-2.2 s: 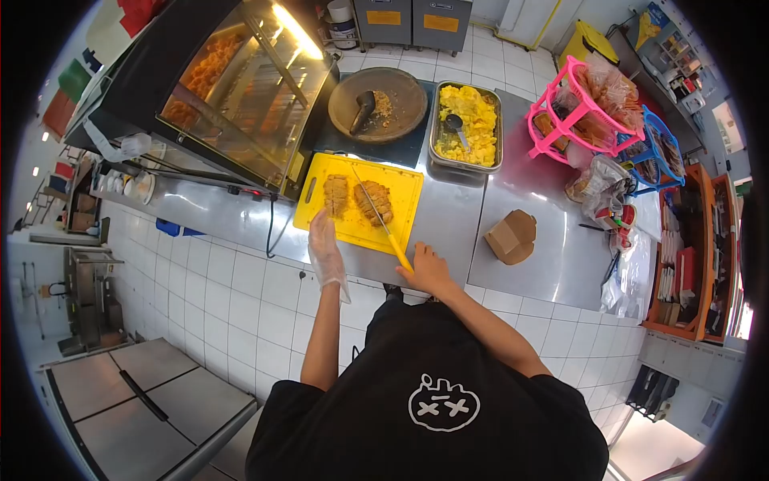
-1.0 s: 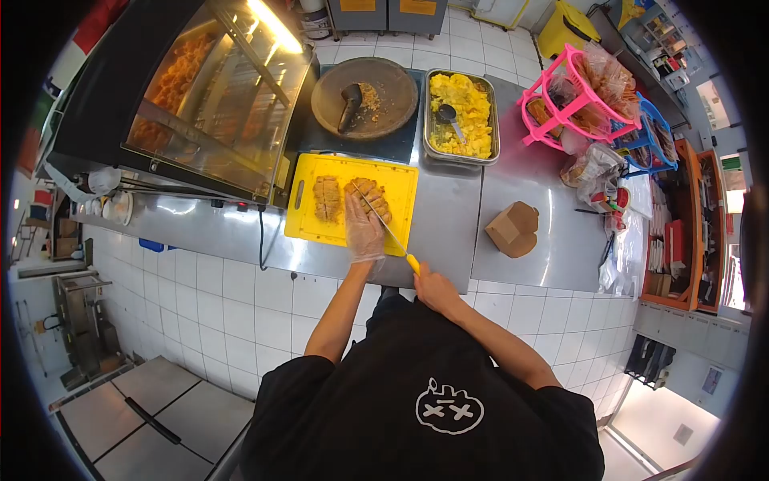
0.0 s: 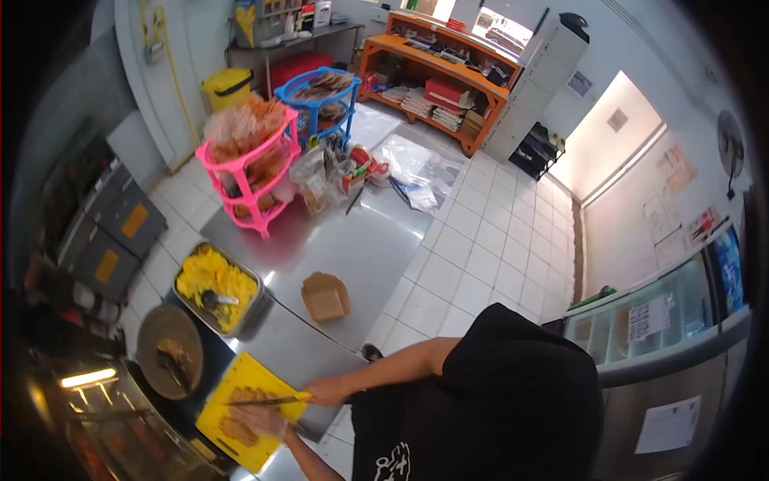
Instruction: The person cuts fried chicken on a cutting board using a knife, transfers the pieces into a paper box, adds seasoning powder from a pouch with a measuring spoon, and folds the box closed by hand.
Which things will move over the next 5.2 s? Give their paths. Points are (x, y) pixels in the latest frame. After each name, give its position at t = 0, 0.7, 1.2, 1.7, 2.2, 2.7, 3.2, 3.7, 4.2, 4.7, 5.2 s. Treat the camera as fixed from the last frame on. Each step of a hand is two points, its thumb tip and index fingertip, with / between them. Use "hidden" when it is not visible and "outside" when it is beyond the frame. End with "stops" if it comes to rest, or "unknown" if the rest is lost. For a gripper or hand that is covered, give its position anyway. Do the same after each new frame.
yellow-handled knife: (272, 402) (283, 373) (277, 390) (268, 404) (241, 392) (261, 400) stops
larger fried chicken fillet: (255, 404) (248, 408) (246, 403) (240, 411) (242, 436) (242, 420) (293, 301) (317, 286) (320, 298) (323, 308) (323, 308)
left hand: (250, 403)/(236, 398) (248, 405)/(228, 405) (255, 385)/(230, 394) (237, 402)/(228, 404) (237, 434)/(224, 443) (235, 427)/(222, 417) (270, 306)/(275, 295) (322, 273)/(315, 271) (324, 279)/(318, 279) (237, 390)/(225, 393) (237, 413)/(221, 413)
right hand: (305, 402)/(310, 399) (318, 385)/(327, 385) (306, 402)/(318, 406) (289, 413)/(298, 405) (279, 406)/(278, 396) (293, 393)/(285, 382) (346, 294)/(347, 281) (343, 293)/(343, 275) (342, 297)/(340, 281) (341, 302)/(338, 287) (338, 304)/(335, 287)

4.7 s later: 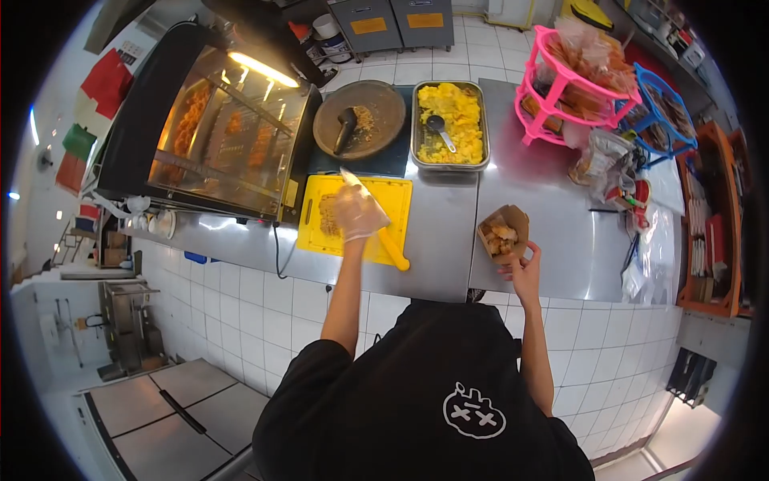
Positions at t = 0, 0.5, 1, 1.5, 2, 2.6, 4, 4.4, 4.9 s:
smaller fried chicken fillet: (329, 215) (329, 210) (315, 209) (335, 209) (508, 216) hidden hidden hidden hidden
left hand: (371, 197)/(361, 188) (347, 207)/(339, 193) (312, 199)/(306, 195) (315, 203)/(328, 191) (514, 214)/(513, 206) (485, 229)/(486, 225) (508, 233)/(513, 223) (374, 217)/(349, 206) (277, 224)/(269, 209)
right hand: (513, 253)/(525, 242) (510, 251)/(524, 240) (512, 252)/(524, 240) (512, 251)/(525, 240) (511, 255)/(524, 240) (511, 253)/(523, 240) (512, 270)/(515, 265) (398, 309)/(394, 270) (280, 269)/(284, 246)

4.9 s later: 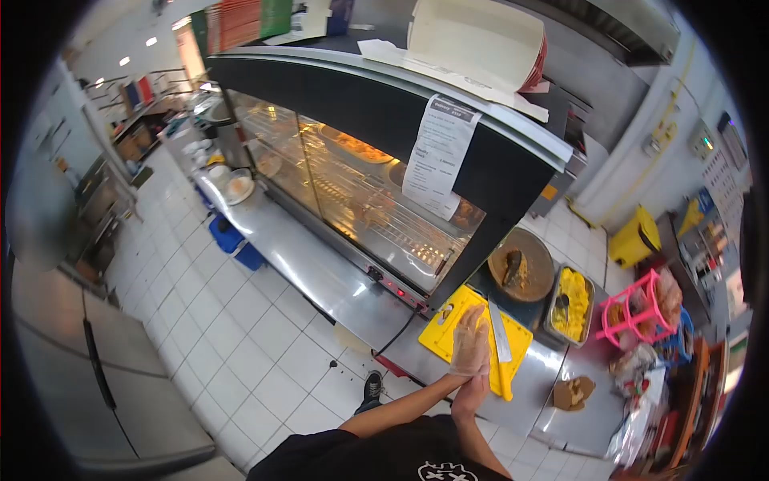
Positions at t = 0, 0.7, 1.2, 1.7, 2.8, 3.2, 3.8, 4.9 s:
white paper receipt: (439, 156) (439, 156) (439, 156) (439, 156) (358, 215) (513, 404) (559, 471) (604, 387)
left hand: (489, 328)/(484, 308) (468, 319)/(470, 294) (481, 349)/(488, 330) (468, 359)/(478, 338) (356, 239)/(346, 212) (501, 416)/(525, 400) (550, 479)/(567, 470) (599, 398)/(602, 389)
right hand: (483, 371)/(481, 349) (467, 361)/(458, 343) (483, 371)/(474, 348) (479, 363)/(463, 339) (480, 427)/(474, 426) (461, 476)/(441, 477) (565, 470)/(564, 467) (613, 398)/(614, 396)

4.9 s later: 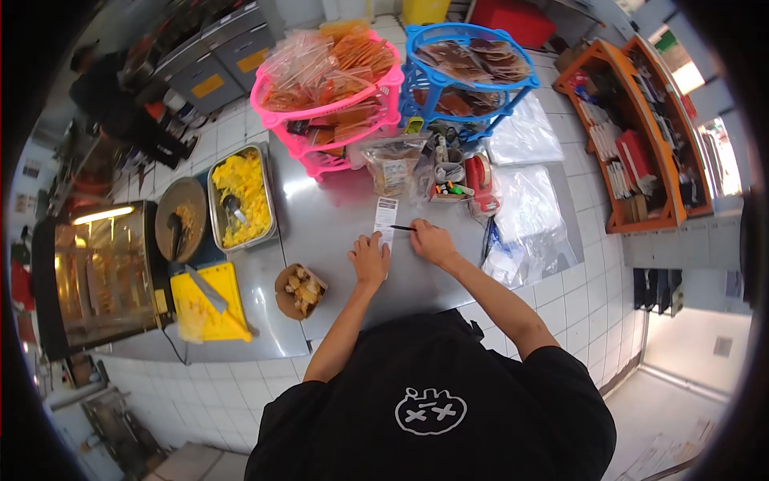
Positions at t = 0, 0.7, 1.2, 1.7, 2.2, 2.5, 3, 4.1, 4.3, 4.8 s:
clear seasoning pouch: (392, 166) (393, 165) (377, 175) (317, 207) (321, 219) (331, 210) stops
green measuring spoon: (413, 125) (413, 125) (372, 145) (322, 212) (324, 208) (330, 215) (336, 214) (339, 219) (339, 215) (340, 209)
left hand: (385, 248)/(379, 235) (394, 177)/(398, 161) (362, 159)/(364, 146) (304, 197)/(311, 193) (307, 241)/(293, 225) (345, 234)/(306, 216) (349, 229)/(310, 219) (352, 227)/(308, 214) stops
right hand: (413, 233)/(414, 227) (422, 145)/(424, 132) (402, 161)/(403, 159) (324, 238)/(326, 226) (318, 219)/(325, 202) (333, 220)/(331, 207) (342, 217)/(338, 209) (341, 228)/(341, 218) (333, 224)/(338, 217) (331, 209)/(349, 216)

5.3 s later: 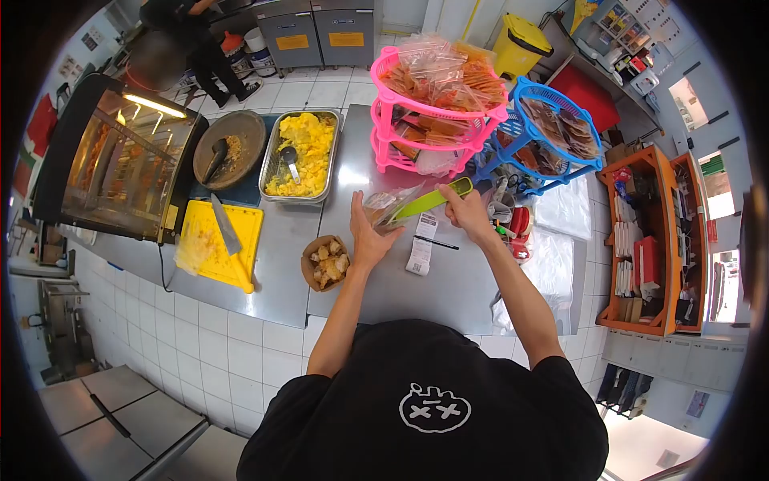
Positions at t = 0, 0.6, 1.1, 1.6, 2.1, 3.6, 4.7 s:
clear seasoning pouch: (387, 208) (395, 210) (391, 211) (391, 220) (398, 206) (403, 209) (400, 204)
green measuring spoon: (430, 200) (443, 204) (449, 214) (378, 268) (374, 283) (417, 230) (415, 217)
left hand: (400, 228)/(359, 192) (398, 224)/(390, 208) (380, 217)/(377, 213) (383, 222)/(388, 220) (387, 239)/(401, 210) (390, 230)/(385, 223) (375, 190)/(372, 192)
right hand: (441, 186)/(446, 204) (463, 191)/(460, 205) (477, 205)/(472, 217) (394, 262)/(391, 272) (386, 292)/(382, 287) (408, 235)/(412, 230) (411, 220)/(413, 216)

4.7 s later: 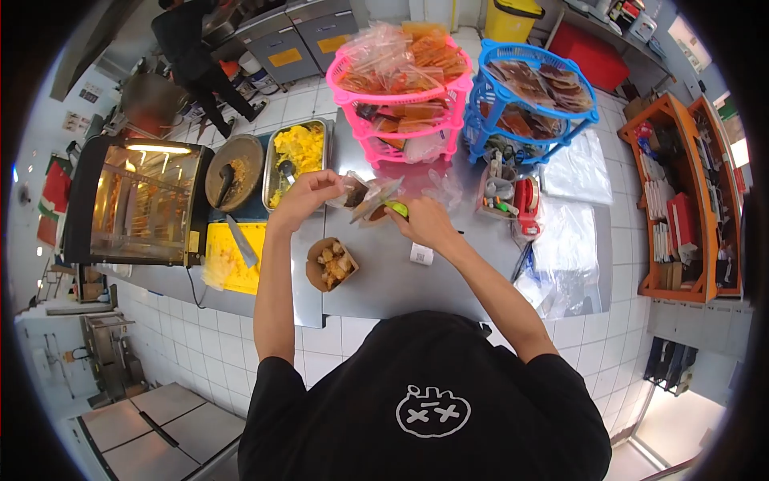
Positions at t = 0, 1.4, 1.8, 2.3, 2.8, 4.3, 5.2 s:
green measuring spoon: (395, 208) (393, 208) (389, 196) (384, 204) (391, 199) (379, 217) (407, 191)
left hand: (342, 190)/(341, 192) (389, 228)/(353, 202) (396, 207)/(365, 193) (385, 216)/(366, 203) (392, 221)/(357, 209) (392, 215)/(377, 204) (392, 205)/(332, 191)
right hand: (390, 212)/(395, 207) (389, 215)/(396, 209) (383, 207)/(387, 203) (373, 213)/(380, 208) (379, 204)/(393, 208) (369, 219)/(374, 217) (426, 180)/(432, 199)

